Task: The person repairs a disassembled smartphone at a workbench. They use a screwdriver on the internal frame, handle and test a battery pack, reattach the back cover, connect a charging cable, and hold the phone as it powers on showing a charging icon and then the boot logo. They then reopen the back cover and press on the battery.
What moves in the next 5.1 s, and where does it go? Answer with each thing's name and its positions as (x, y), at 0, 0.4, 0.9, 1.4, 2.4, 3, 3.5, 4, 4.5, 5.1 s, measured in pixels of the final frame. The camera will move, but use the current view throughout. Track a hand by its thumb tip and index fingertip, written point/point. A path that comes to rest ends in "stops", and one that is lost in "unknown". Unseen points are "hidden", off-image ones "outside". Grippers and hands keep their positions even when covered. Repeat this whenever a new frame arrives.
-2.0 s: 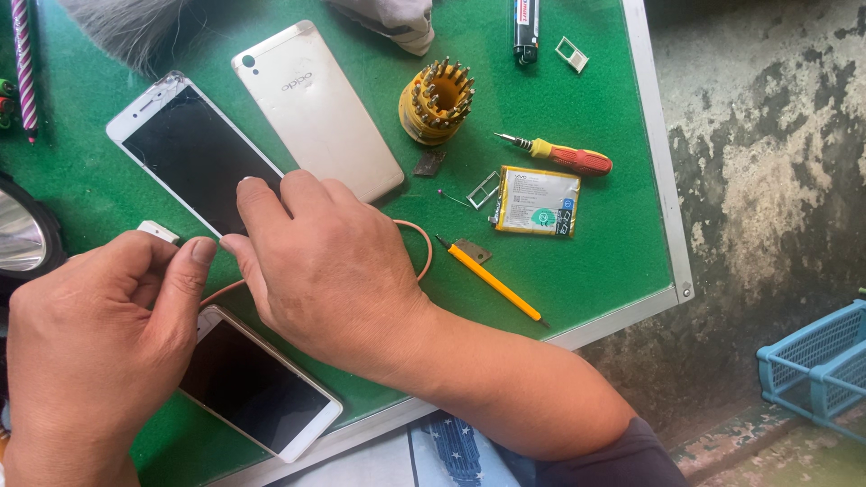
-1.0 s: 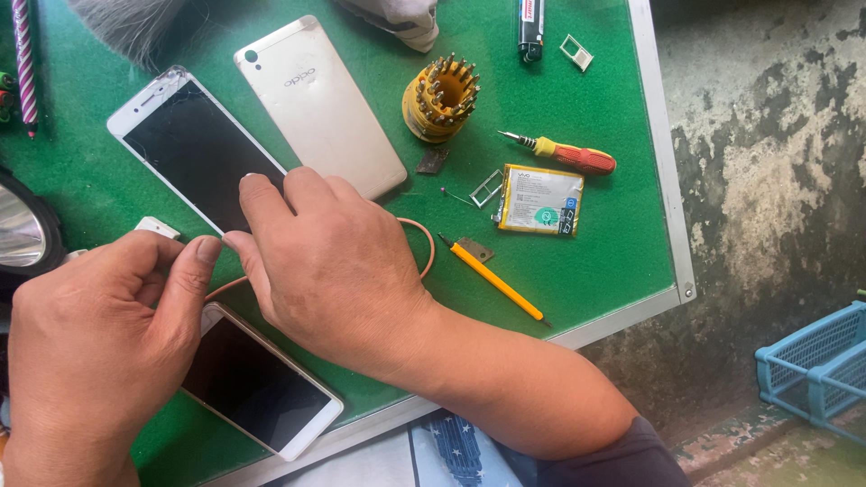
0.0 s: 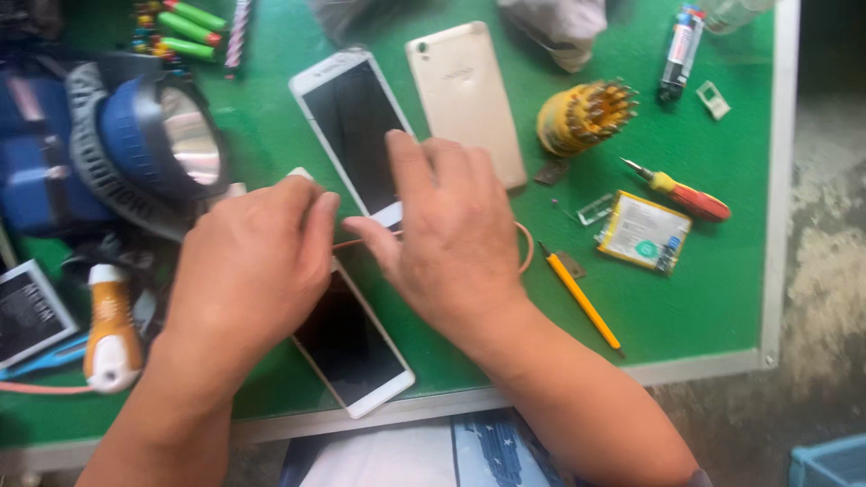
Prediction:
white smartphone with cracked screen: (355, 138) (372, 122) (377, 127) (334, 129) (295, 142) (295, 150) (302, 153) stops
left hand: (328, 201)/(308, 220) (343, 197)/(329, 205) (325, 188)/(312, 198) (263, 176)/(277, 178) (229, 181)/(282, 142) (228, 198)/(285, 147) (234, 199)/(290, 145) (243, 202)/(293, 148) (285, 215)/(296, 147) (292, 214)/(305, 151)
right hand: (356, 226)/(394, 127) (372, 200)/(400, 126) (367, 213)/(411, 158) (364, 240)/(413, 158) (401, 196)/(330, 191) (390, 213)/(321, 195) (394, 203)/(321, 194) (387, 214)/(326, 201) (384, 213)/(321, 197) (372, 214)/(323, 194)

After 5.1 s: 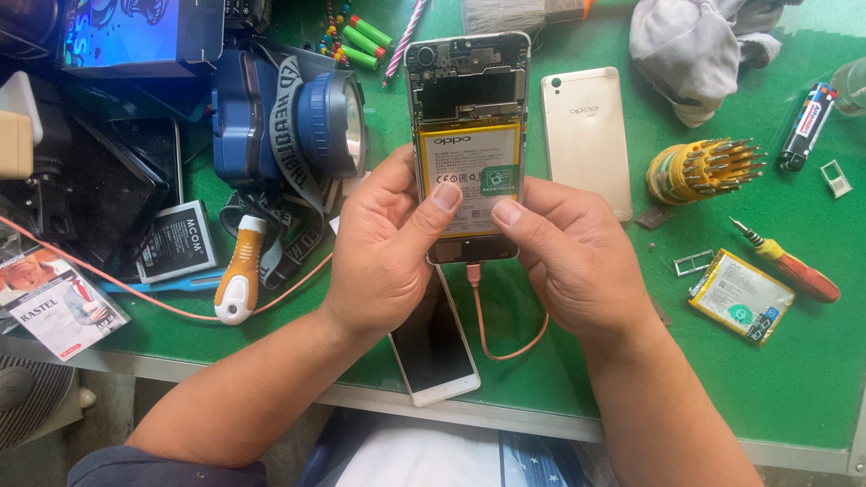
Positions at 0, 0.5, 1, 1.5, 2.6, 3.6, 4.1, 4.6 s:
white smartphone with cracked screen: (468, 147) (469, 149) (473, 150) (473, 151) (432, 174) (433, 173) (429, 183) (438, 187)
left hand: (448, 191)/(468, 147) (455, 190)/(472, 148) (459, 195)/(475, 149) (457, 194)/(474, 151) (340, 137)/(489, 160) (344, 139)/(484, 156) (344, 135)/(474, 142) (352, 143)/(483, 165)
right hand: (507, 207)/(466, 187) (502, 209)/(463, 188) (499, 219)/(465, 192) (498, 224)/(466, 191) (533, 203)/(509, 174) (533, 208)/(512, 177) (533, 224)/(512, 173) (531, 225)/(509, 166)

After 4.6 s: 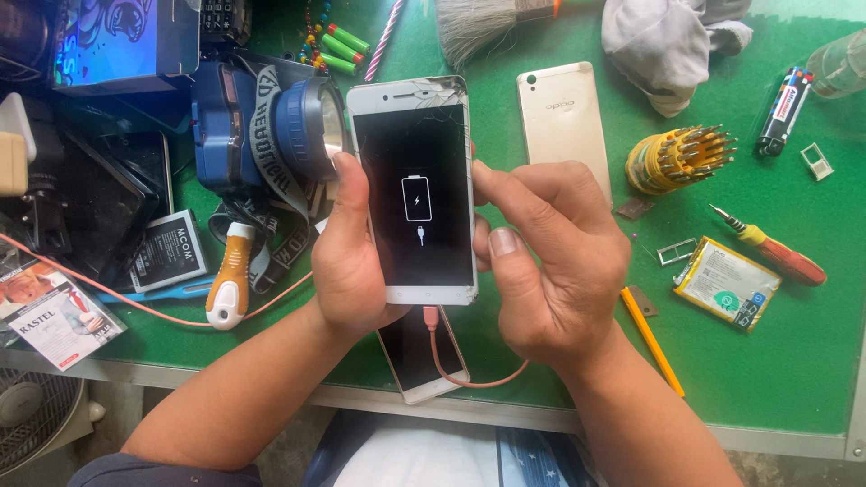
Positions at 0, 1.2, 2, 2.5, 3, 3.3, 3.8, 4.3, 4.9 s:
white smartphone with cracked screen: (414, 191) (415, 196) (416, 196) (412, 190) (415, 171) (378, 253) (376, 254) (376, 258) (354, 282)
left hand: (327, 152)/(460, 166) (337, 154)/(466, 158) (337, 151)/(466, 155) (322, 153)/(456, 165) (371, 201)/(446, 129) (407, 181)/(415, 112) (426, 168)/(431, 130) (423, 168)/(433, 138) (128, 306)/(372, 254)
right hand: (508, 224)/(480, 167) (505, 229)/(475, 172) (504, 232)/(479, 170) (505, 222)/(485, 171) (419, 273)/(465, 141) (428, 320)/(427, 206) (426, 317)/(418, 202) (429, 318)/(423, 203) (420, 247)/(450, 225)

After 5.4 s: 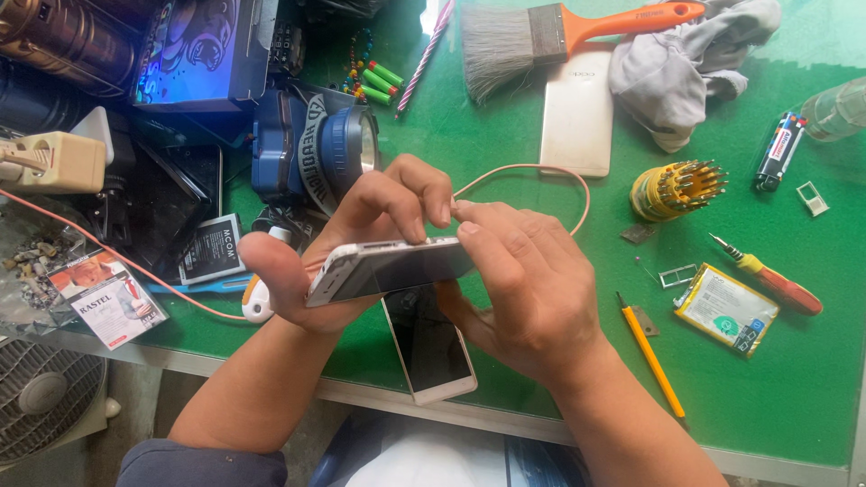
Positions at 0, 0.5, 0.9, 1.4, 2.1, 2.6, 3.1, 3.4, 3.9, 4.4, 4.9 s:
white smartphone with cracked screen: (392, 269) (406, 246) (407, 241) (407, 239) (408, 240) (452, 186) (482, 165) (471, 159) stops
left hand: (230, 247)/(416, 238) (260, 196)/(434, 218) (277, 175)/(428, 219) (281, 166)/(428, 219) (277, 164)/(428, 217) (337, 169)/(452, 161) (440, 205)/(470, 164) (427, 191)/(462, 161) stops
right hand: (439, 271)/(467, 228) (444, 281)/(467, 211) (438, 279)/(466, 211) (439, 279)/(465, 211) (437, 278)/(468, 213) (448, 258)/(515, 185) (453, 244)/(533, 184) (476, 242)/(524, 181) (559, 250)/(525, 180) stops

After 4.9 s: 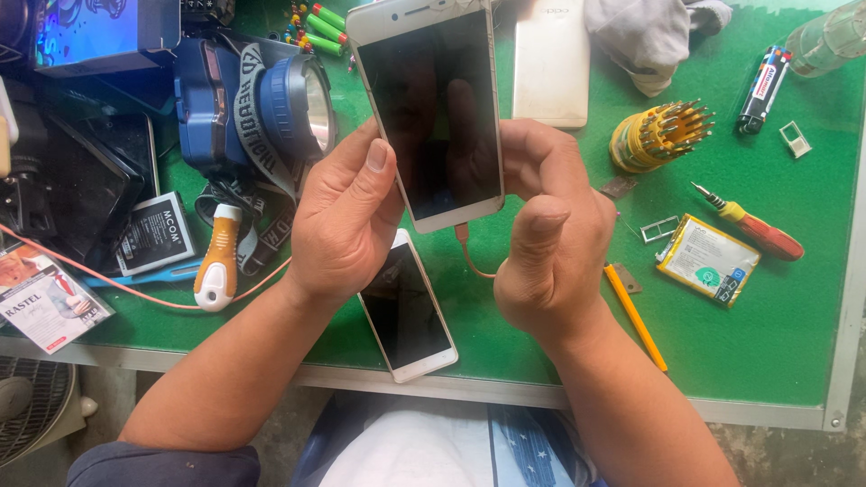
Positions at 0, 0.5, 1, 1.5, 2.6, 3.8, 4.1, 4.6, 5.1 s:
white smartphone with cracked screen: (430, 111) (414, 108) (411, 109) (417, 122) (322, 121) (379, 130) (400, 135) (399, 154) (397, 179)
pink charging cable: (479, 273) (479, 273) (479, 273) (479, 273) (445, 312) (482, 318) stops
left hand: (379, 150)/(414, 109) (356, 127)/(410, 102) (351, 128)/(406, 104) (358, 136)/(413, 121) (225, 119)/(373, 78) (296, 125)/(414, 92) (321, 106)/(450, 110) (322, 119)/(445, 129) (321, 143)/(441, 172)
right hand: (546, 212)/(493, 135) (545, 212)/(481, 145) (542, 212)/(477, 147) (598, 184)/(494, 121) (400, 271)/(412, 140) (488, 172)/(446, 138) (552, 155)/(455, 123) (549, 171)/(440, 131) (561, 196)/(437, 154)

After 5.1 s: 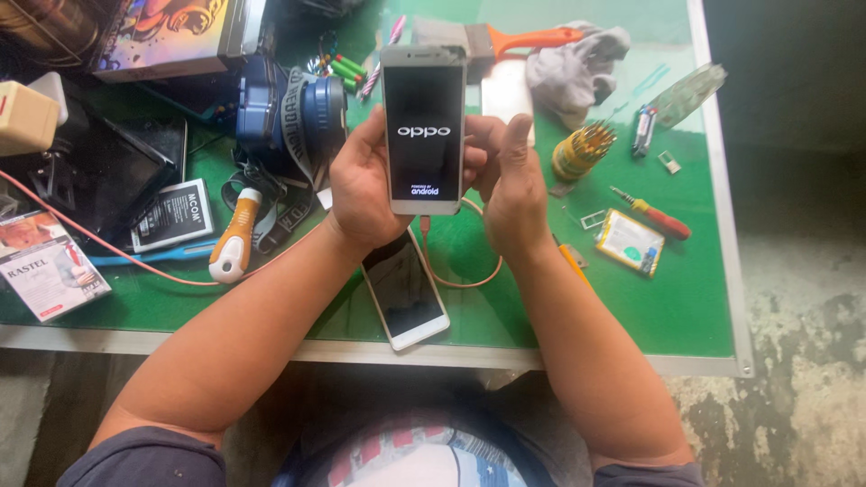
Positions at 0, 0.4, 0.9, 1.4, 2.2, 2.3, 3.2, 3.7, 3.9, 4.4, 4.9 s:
white smartphone with cracked screen: (425, 130) (425, 133) (427, 130) (428, 129) (430, 128) (430, 128) (430, 126) (430, 126) (429, 126) (429, 128) (431, 110)
left hand: (377, 105)/(455, 123) (377, 108)/(455, 118) (379, 102)/(459, 115) (382, 101)/(460, 115) (380, 102)/(461, 113) (381, 102)/(461, 112) (380, 100)/(460, 106) (379, 100)/(460, 106) (378, 99)/(458, 107) (380, 103)/(456, 109) (402, 120)/(414, 63)
right hand: (529, 120)/(447, 123) (527, 117)/(449, 129) (525, 118)/(449, 125) (524, 116)/(448, 126) (521, 115)/(450, 127) (521, 115)/(451, 127) (518, 112)/(451, 124) (518, 112)/(450, 121) (517, 114)/(450, 123) (512, 116)/(448, 126) (425, 199)/(465, 90)

